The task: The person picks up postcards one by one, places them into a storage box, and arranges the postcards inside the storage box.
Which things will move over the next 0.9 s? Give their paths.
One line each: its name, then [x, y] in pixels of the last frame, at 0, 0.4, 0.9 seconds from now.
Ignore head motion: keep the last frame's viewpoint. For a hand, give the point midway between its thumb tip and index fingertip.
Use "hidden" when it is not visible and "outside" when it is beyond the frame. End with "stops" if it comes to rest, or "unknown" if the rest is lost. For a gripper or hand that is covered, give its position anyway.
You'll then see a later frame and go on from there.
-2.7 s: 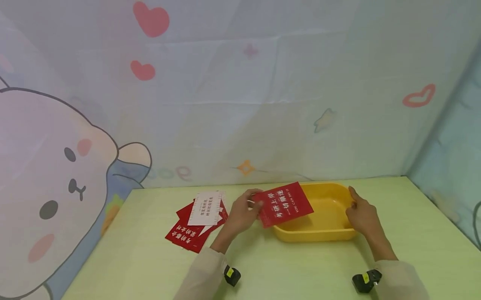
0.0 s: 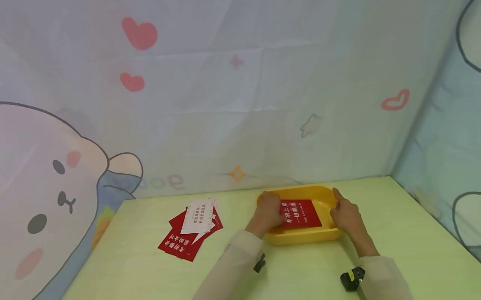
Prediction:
left hand: [284, 208] [285, 207] [272, 190]

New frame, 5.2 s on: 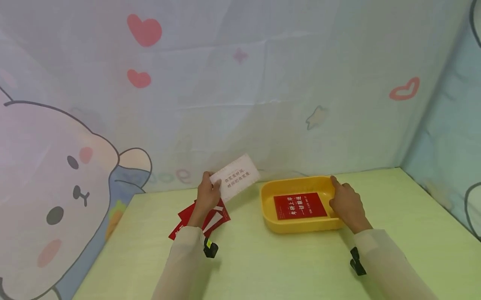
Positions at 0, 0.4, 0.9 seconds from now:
white postcard with red lettering: [235, 178] [248, 175] [264, 177]
left hand: [226, 175] [237, 171] [249, 170]

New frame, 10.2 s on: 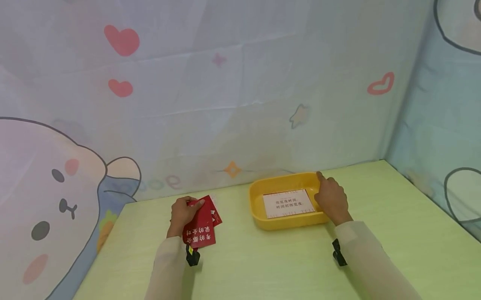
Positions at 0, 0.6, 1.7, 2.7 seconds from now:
red postcard with white lettering: [198, 224] [202, 219] [214, 203] [226, 187]
left hand: [209, 198] [210, 192] [207, 190] [216, 180]

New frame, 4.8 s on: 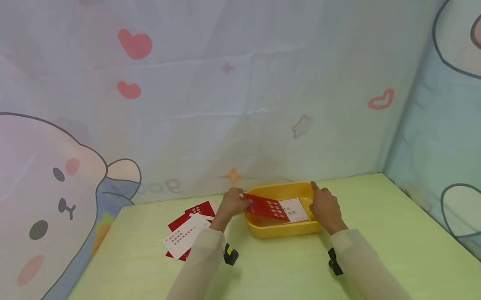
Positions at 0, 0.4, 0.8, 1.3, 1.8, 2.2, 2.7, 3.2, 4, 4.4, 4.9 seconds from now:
red postcard with white lettering: [265, 208] [271, 207] [276, 208] [279, 210] [282, 210] stops
left hand: [255, 194] [263, 200] [269, 201] [272, 205] [275, 208] [278, 208] [277, 210] [278, 212] [274, 211] stops

